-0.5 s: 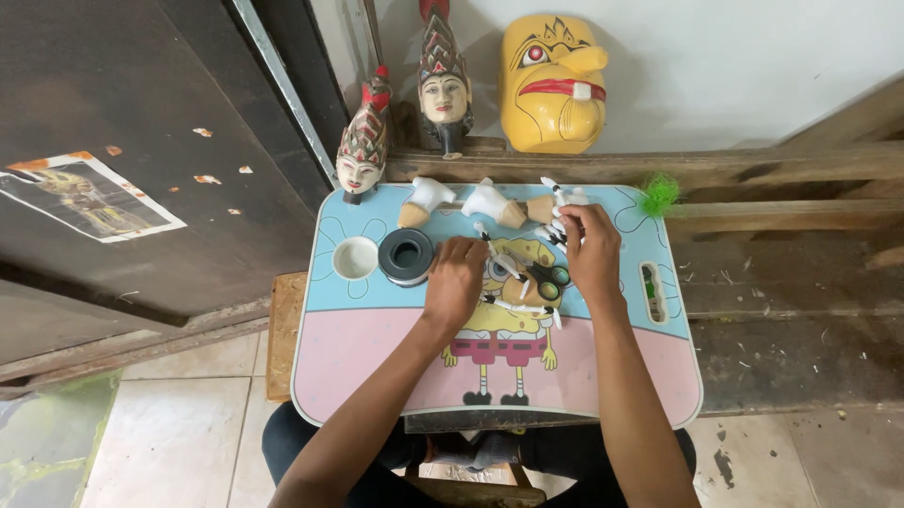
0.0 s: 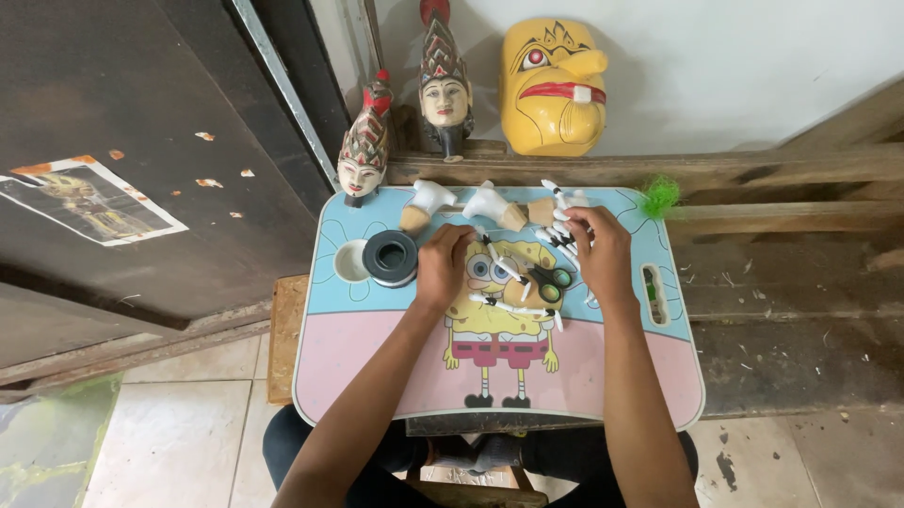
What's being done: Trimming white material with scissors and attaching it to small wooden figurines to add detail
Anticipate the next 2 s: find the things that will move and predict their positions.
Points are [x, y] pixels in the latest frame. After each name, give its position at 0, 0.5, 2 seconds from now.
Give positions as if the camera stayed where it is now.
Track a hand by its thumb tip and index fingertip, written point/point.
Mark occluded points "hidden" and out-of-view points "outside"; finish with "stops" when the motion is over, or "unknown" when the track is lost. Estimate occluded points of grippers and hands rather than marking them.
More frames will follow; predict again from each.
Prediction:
right hand: [565, 221]/[565, 215] [582, 222]/[574, 210] [595, 216]/[588, 203]

